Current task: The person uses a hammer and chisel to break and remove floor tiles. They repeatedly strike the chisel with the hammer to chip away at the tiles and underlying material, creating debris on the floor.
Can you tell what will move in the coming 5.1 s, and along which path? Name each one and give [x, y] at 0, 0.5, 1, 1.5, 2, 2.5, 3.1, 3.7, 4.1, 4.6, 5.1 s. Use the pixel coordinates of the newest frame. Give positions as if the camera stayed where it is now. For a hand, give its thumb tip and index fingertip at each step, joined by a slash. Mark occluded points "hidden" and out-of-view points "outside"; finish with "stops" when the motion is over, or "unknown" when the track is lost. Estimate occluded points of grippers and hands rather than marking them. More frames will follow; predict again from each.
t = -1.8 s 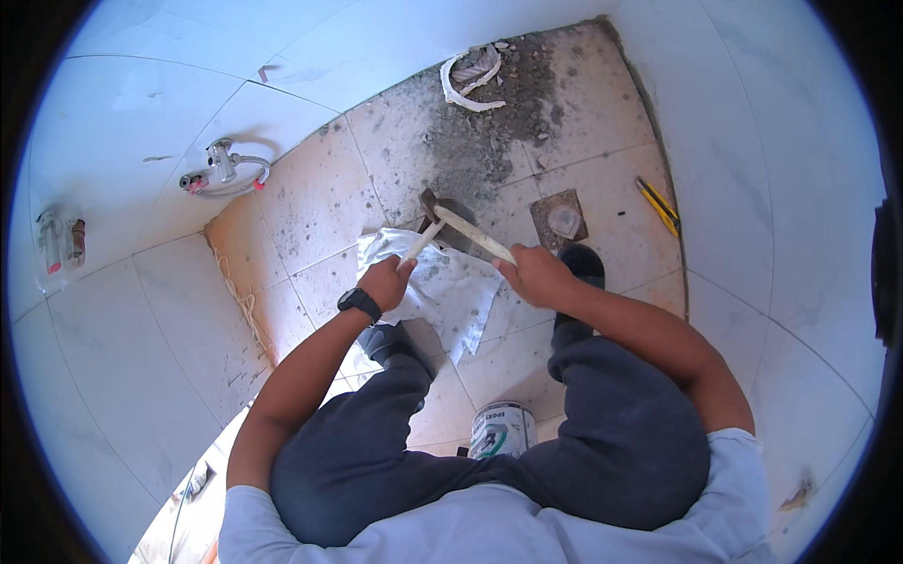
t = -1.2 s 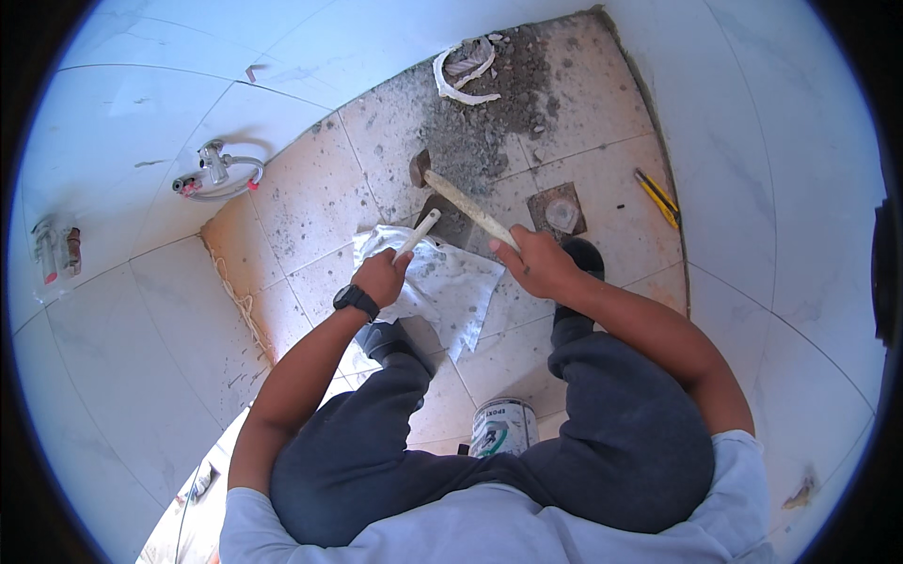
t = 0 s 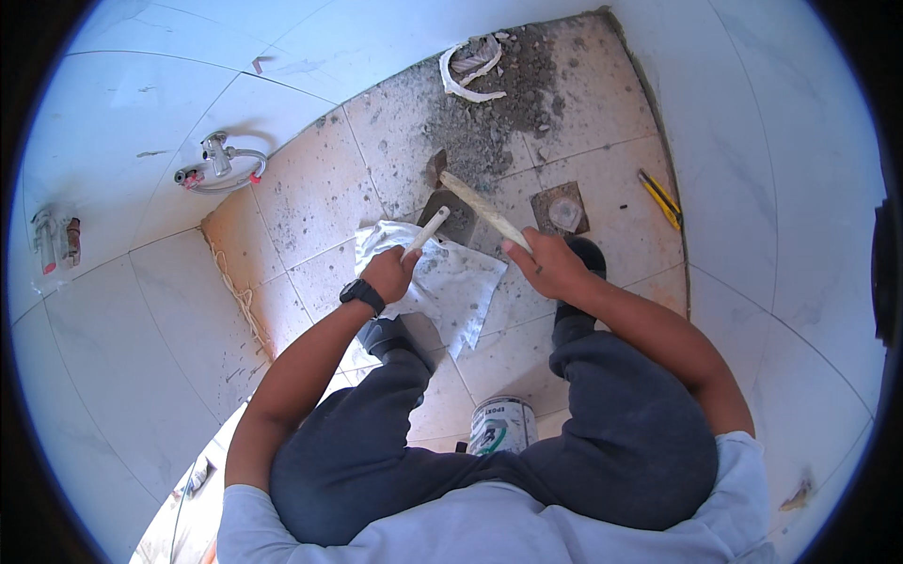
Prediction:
hammer with pale wooden handle: [476, 203] [466, 196] [469, 213] [468, 213] [477, 201] [472, 197] [477, 219] [479, 194] [483, 186] [482, 212] [476, 195]

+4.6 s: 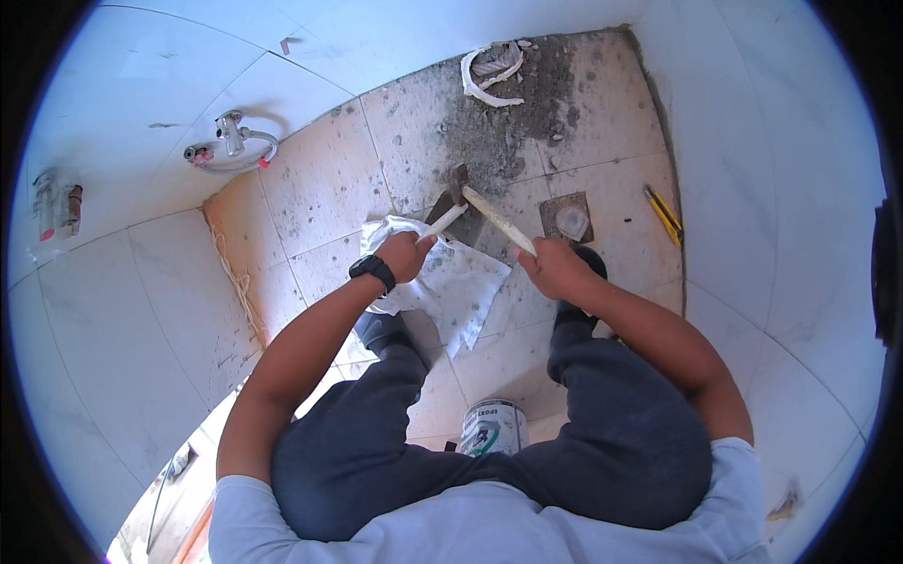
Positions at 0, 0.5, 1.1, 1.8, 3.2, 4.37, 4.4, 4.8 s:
hammer with pale wooden handle: [491, 214] [487, 198] [488, 214] [502, 191] [491, 225] [506, 228] [505, 225] [499, 216]
right hand: [515, 248]/[535, 254] [517, 246]/[536, 255] [515, 252]/[536, 257] [525, 235]/[546, 248] [516, 252]/[536, 260] [530, 260]/[550, 265] stops

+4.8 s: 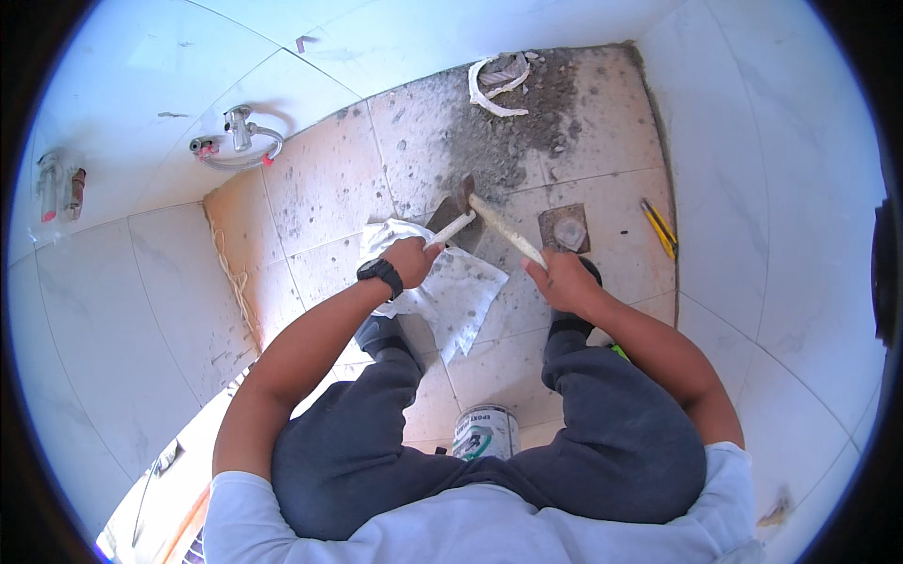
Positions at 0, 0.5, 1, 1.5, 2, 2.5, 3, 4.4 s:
hammer with pale wooden handle: [499, 224] [509, 217] [497, 232] [511, 211] [499, 233] [503, 205] [506, 235] [506, 235]

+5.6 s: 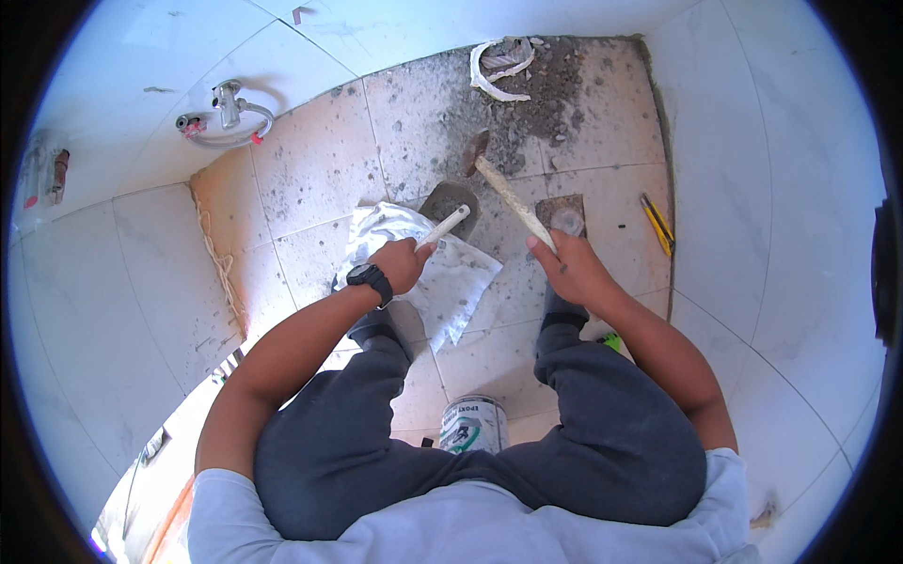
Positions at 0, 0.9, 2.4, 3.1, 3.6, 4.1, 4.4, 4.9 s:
hammer with pale wooden handle: [509, 196] [510, 235] [510, 183] [503, 222] [513, 183] [510, 199] [500, 222] [505, 215]
right hand: [530, 243]/[550, 257] [532, 273]/[550, 275] [535, 237]/[555, 251] [527, 260]/[548, 268] [537, 236]/[555, 251] [534, 250]/[554, 260] [525, 257]/[547, 263] [530, 261]/[548, 265]

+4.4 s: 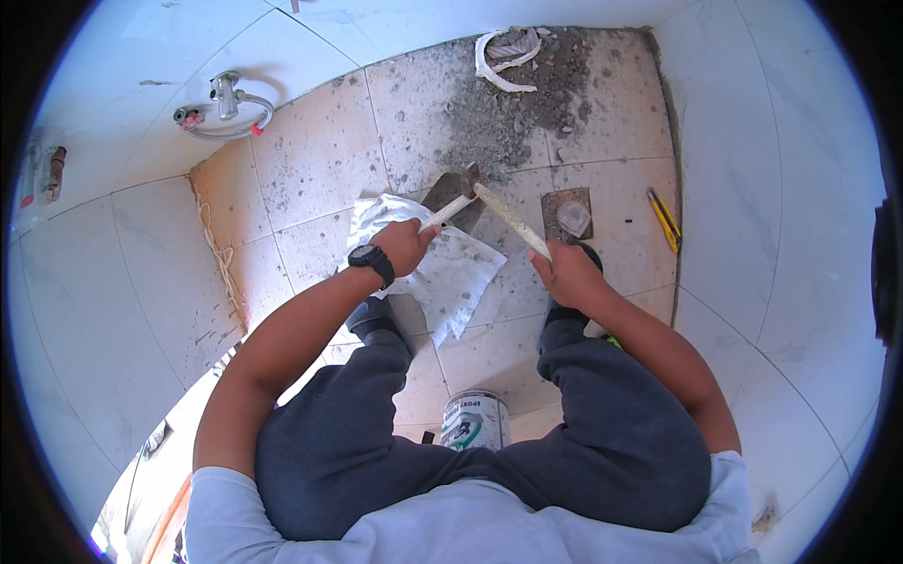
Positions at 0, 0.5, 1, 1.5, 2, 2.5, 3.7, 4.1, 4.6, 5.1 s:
hammer with pale wooden handle: [505, 214] [510, 208] [522, 201] [512, 215] [522, 184] [505, 212] [511, 218] [529, 195] [498, 191] [494, 189]
right hand: [530, 251]/[552, 258] [535, 255]/[553, 259] [534, 254]/[551, 261] [533, 257]/[550, 263] [544, 237]/[558, 250] [531, 259]/[551, 263] [535, 256]/[554, 263] [549, 246]/[564, 258] [525, 233]/[547, 242] [523, 235]/[544, 243]

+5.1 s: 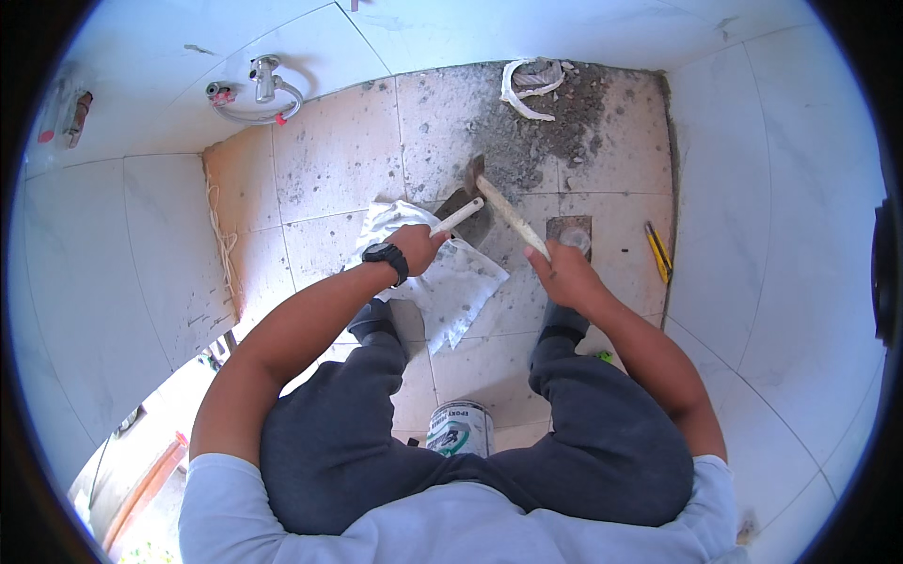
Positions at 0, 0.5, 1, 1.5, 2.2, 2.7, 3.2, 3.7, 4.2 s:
hammer with pale wooden handle: [505, 209] [515, 199] [529, 188] [511, 194] [504, 222] [502, 216] [502, 202] [503, 215] [496, 205]
right hand: [528, 254]/[546, 263] [532, 248]/[548, 260] [545, 239]/[558, 255] [533, 248]/[551, 260] [528, 264]/[547, 270] [528, 262]/[547, 271] [523, 255]/[541, 263] stops

